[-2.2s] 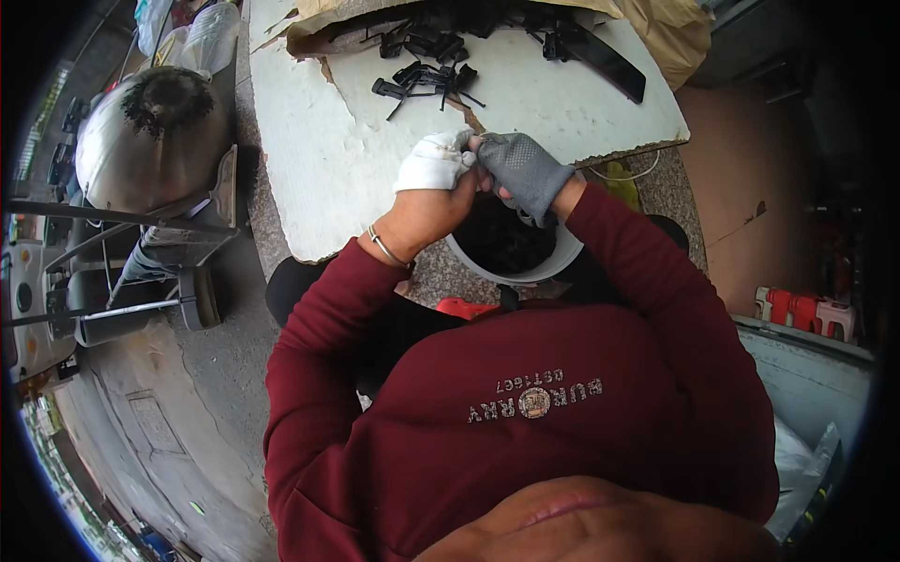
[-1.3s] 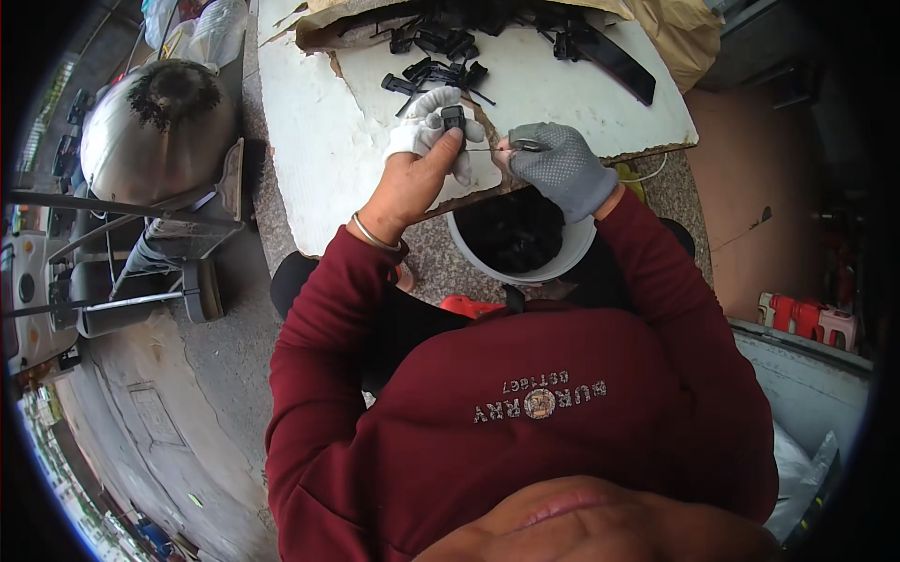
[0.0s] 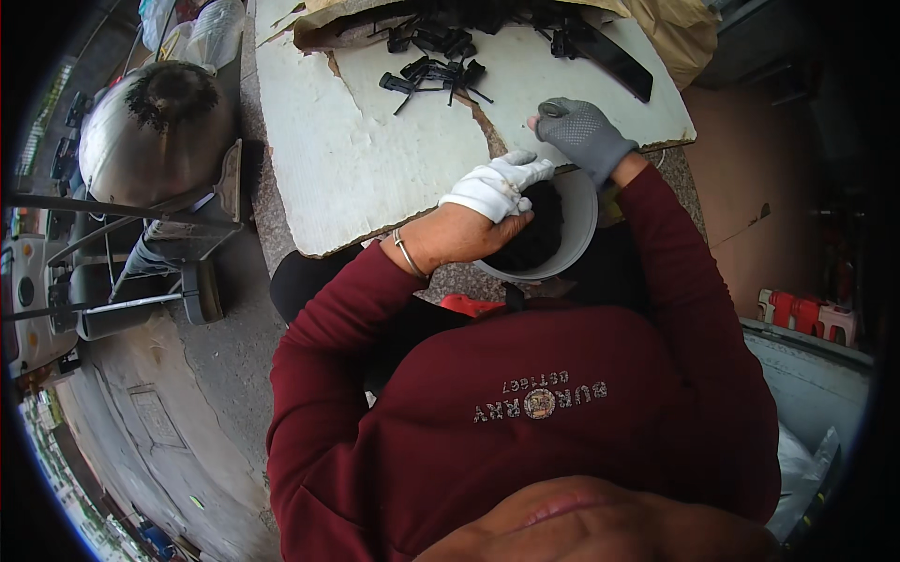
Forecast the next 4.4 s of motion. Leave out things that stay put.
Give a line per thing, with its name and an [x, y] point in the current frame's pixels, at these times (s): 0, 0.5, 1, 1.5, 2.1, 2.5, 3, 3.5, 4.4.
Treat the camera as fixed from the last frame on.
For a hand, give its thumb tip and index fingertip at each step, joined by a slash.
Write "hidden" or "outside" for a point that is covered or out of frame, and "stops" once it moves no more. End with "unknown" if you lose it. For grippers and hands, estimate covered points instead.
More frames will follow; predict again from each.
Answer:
small metal snips: [550, 110] [510, 110] [490, 108] [476, 123] [507, 129] [483, 132] [520, 132] [461, 59] [471, 141]
black plastic part: [472, 73] [500, 73] [443, 138] [439, 136] [435, 116] [433, 132] [480, 160] hidden hidden
black plastic part: [442, 72] [442, 72] [442, 72] [442, 72] [442, 72] [442, 72] [442, 72] [442, 72] [447, 99]
left hand: [524, 201]/[546, 159] [463, 131]/[462, 103] [454, 141]/[458, 118] [463, 148]/[473, 132] [452, 125]/[456, 106] [460, 146]/[464, 135] [495, 183]/[505, 149] [458, 140]/[463, 120] [451, 112]/[439, 94]
right hand: [528, 123]/[539, 133] [504, 116]/[512, 106] [459, 133]/[475, 128] [455, 130]/[461, 158] [486, 148]/[486, 142] [463, 141]/[477, 153] [497, 139]/[521, 165] [463, 66]/[449, 49] [471, 137]/[474, 121]

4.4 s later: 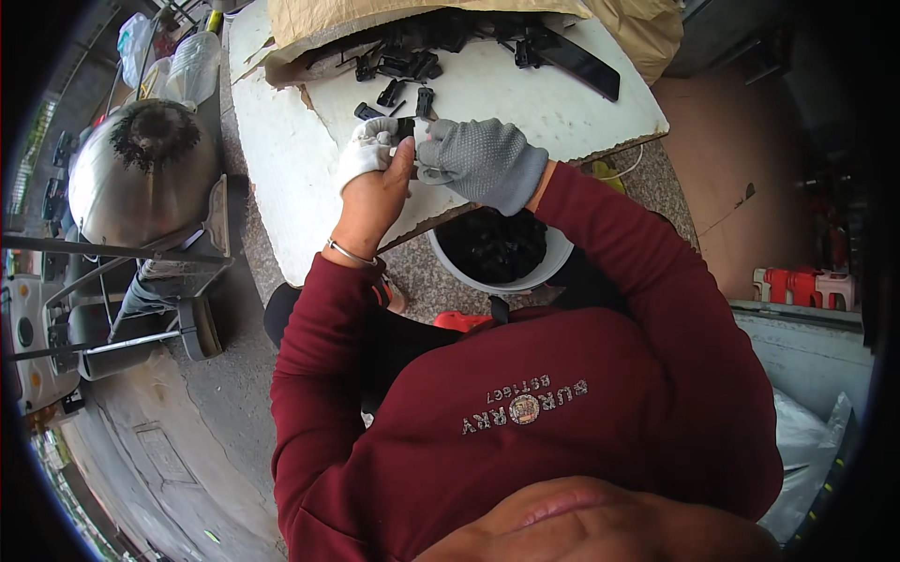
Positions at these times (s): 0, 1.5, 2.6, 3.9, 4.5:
small metal snips: [430, 169] [429, 160] [491, 129] [423, 141] [428, 137]
black plastic part: [405, 131] [362, 164] hidden hidden hidden
black plastic part: [425, 101] [425, 101] [425, 101] [419, 152] [407, 145]
left hand: [410, 143]/[398, 126] [374, 165]/[375, 138] [460, 225]/[469, 177] [401, 176]/[405, 161] [395, 161]/[391, 145]
right hand: [430, 166]/[432, 149] [411, 178]/[411, 170] [470, 142]/[487, 144] [400, 154]/[420, 160] [404, 154]/[412, 167]

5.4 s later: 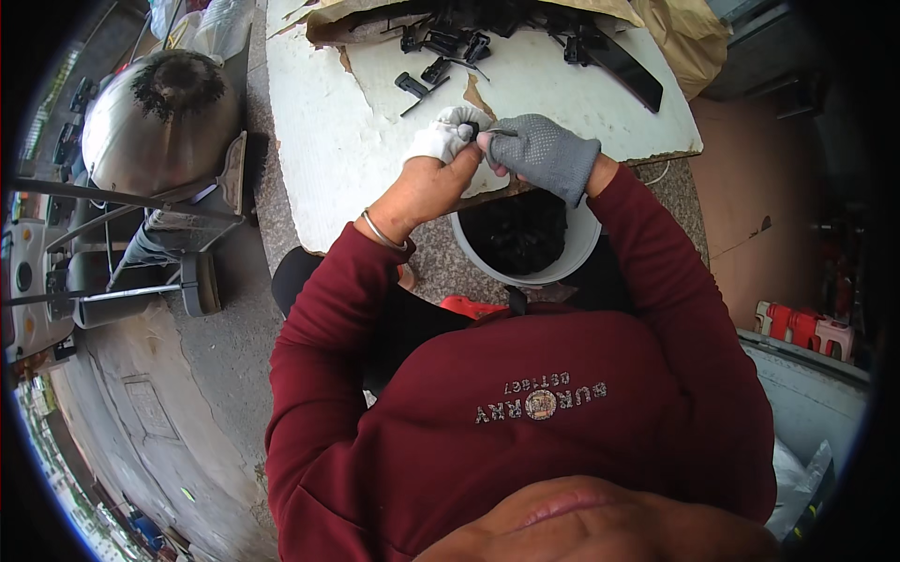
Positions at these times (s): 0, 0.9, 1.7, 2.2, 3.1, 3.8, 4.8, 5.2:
small metal snips: [501, 132] [517, 107] [491, 107] [483, 100] [490, 127] [519, 126] [497, 147] [504, 151]
black plastic part: [411, 86] [411, 86] [448, 94] [454, 122] [470, 136] [474, 133] [471, 149] [485, 157]
left hand: [482, 147]/[488, 140] [498, 166]/[507, 143] [437, 93]/[457, 92] [454, 121]/[456, 116] [475, 138]/[480, 145] [486, 144]/[483, 128] [483, 164]/[486, 156] [487, 177]/[492, 157]
right hand: [477, 138]/[495, 163] [504, 112]/[509, 110] [476, 118]/[473, 108] [453, 113]/[471, 107] [462, 146]/[474, 160] [489, 142]/[495, 149] [485, 166]/[499, 177] [495, 183]/[483, 171]

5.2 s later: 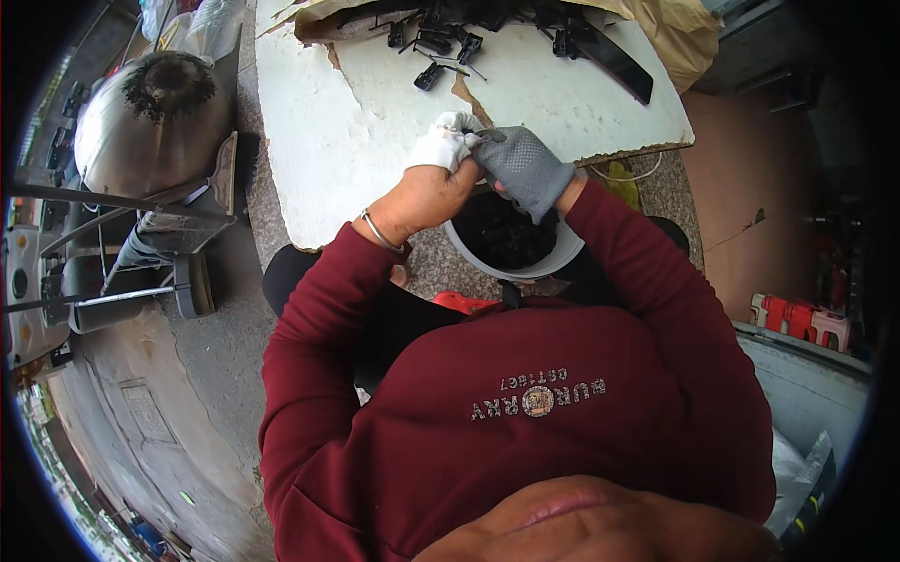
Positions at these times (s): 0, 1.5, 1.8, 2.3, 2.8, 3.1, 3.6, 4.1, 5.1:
small metal snips: [489, 135] [502, 133] [477, 176] [484, 97] [478, 118] [466, 125] [488, 121] [497, 120] [522, 132]
black plastic part: [429, 76] [486, 175] [447, 114] [465, 131] [459, 128] [455, 133] [465, 124] [436, 112] [500, 157]
left hand: [473, 161]/[478, 141] [467, 180]/[476, 162] [457, 137]/[448, 140] [460, 142]/[459, 118] [459, 139]/[462, 131] [451, 140]/[456, 139] [470, 142]/[468, 133] [438, 122]/[441, 101] [504, 181]/[512, 138]
right hand: [481, 168]/[468, 156] [494, 145]/[500, 137] [462, 178]/[451, 148] [451, 117]/[461, 106] [456, 129]/[470, 150] [445, 138]/[456, 158] [464, 132]/[474, 157] [476, 135]/[477, 122] [498, 139]/[518, 160]

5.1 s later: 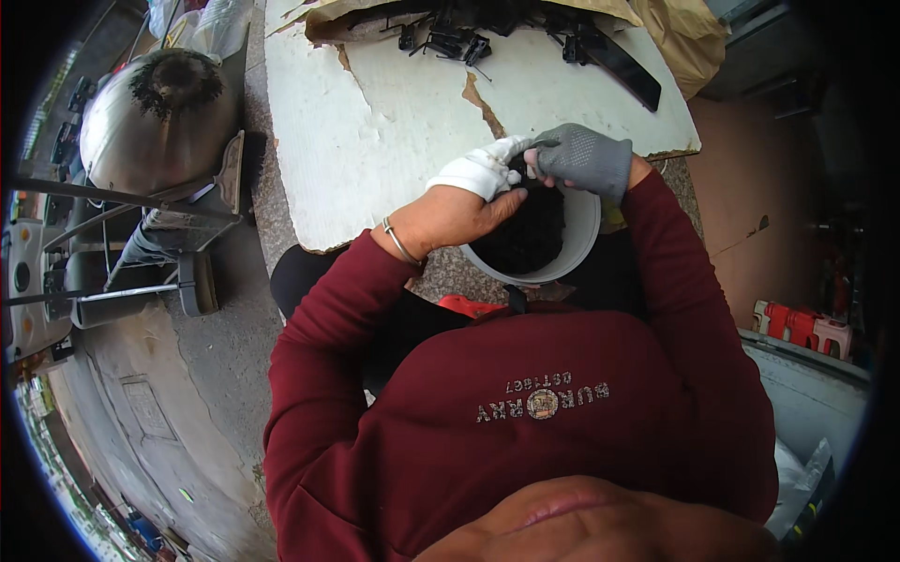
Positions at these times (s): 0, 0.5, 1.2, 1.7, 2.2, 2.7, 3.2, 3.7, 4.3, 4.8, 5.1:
small metal snips: [543, 142] [491, 67] [469, 164] [498, 106] [484, 119] [477, 123] [473, 124] [494, 124] [474, 122] [513, 133] [500, 112]
black plastic part: [477, 49] [465, 48] [451, 136] [452, 126] [457, 109] [449, 113] [443, 122] [466, 116] [451, 128] [444, 111] [454, 123]
left hand: [525, 190]/[536, 149] [470, 118]/[468, 97] [454, 141]/[458, 135] [472, 139]/[473, 128] [467, 125]/[468, 120] [466, 129]/[468, 120] [458, 136]/[466, 130] [472, 136]/[478, 131] [460, 142]/[462, 130] [460, 121]/[463, 105] [462, 140]/[471, 139]
right hand: [521, 148]/[538, 169] [494, 72]/[497, 64] [463, 162]/[461, 148] [468, 121]/[485, 126] [460, 123]/[473, 143] [454, 125]/[468, 152] [453, 122]/[465, 158] [474, 125]/[481, 160] [453, 160]/[463, 154] [495, 149]/[489, 137] [475, 133]/[474, 125]

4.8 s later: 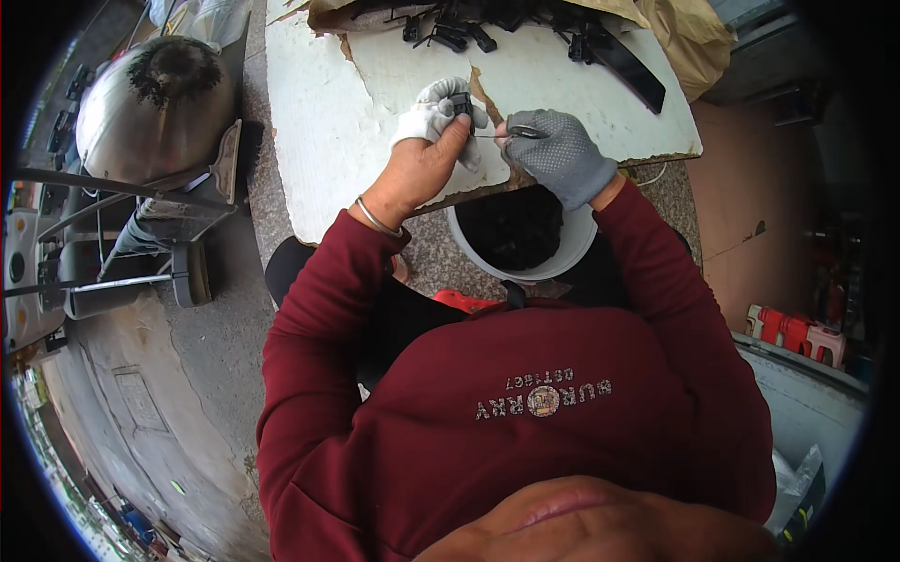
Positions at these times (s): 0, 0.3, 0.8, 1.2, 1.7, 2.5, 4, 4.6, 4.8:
small metal snips: [523, 132] [511, 111] [501, 127] [581, 155] [726, 308] [761, 247] [777, 196] [809, 194] [820, 238]
black plastic part: [461, 108] [473, 122] [477, 126] [576, 160] hidden hidden hidden hidden hidden
bunch of black plastic parts: hidden hidden hidden hidden hidden [765, 86] [770, 141] [829, 226] [829, 226]
left hand: [472, 118]/[474, 102] [474, 138]/[481, 137] [488, 142]/[491, 138] [572, 174]/[584, 152] [671, 332]/[689, 299] [745, 66]/[738, 48] [759, 97]/[764, 88] [827, 153]/[819, 133] [839, 222]/[833, 199]
right hand: [505, 147]/[499, 135] [485, 131]/[485, 123] [488, 148]/[498, 157] [568, 185]/[565, 174] [722, 316]/[717, 328] [759, 248]/[757, 259] [775, 203]/[773, 204] [810, 208]/[805, 174] [820, 241]/[822, 218]

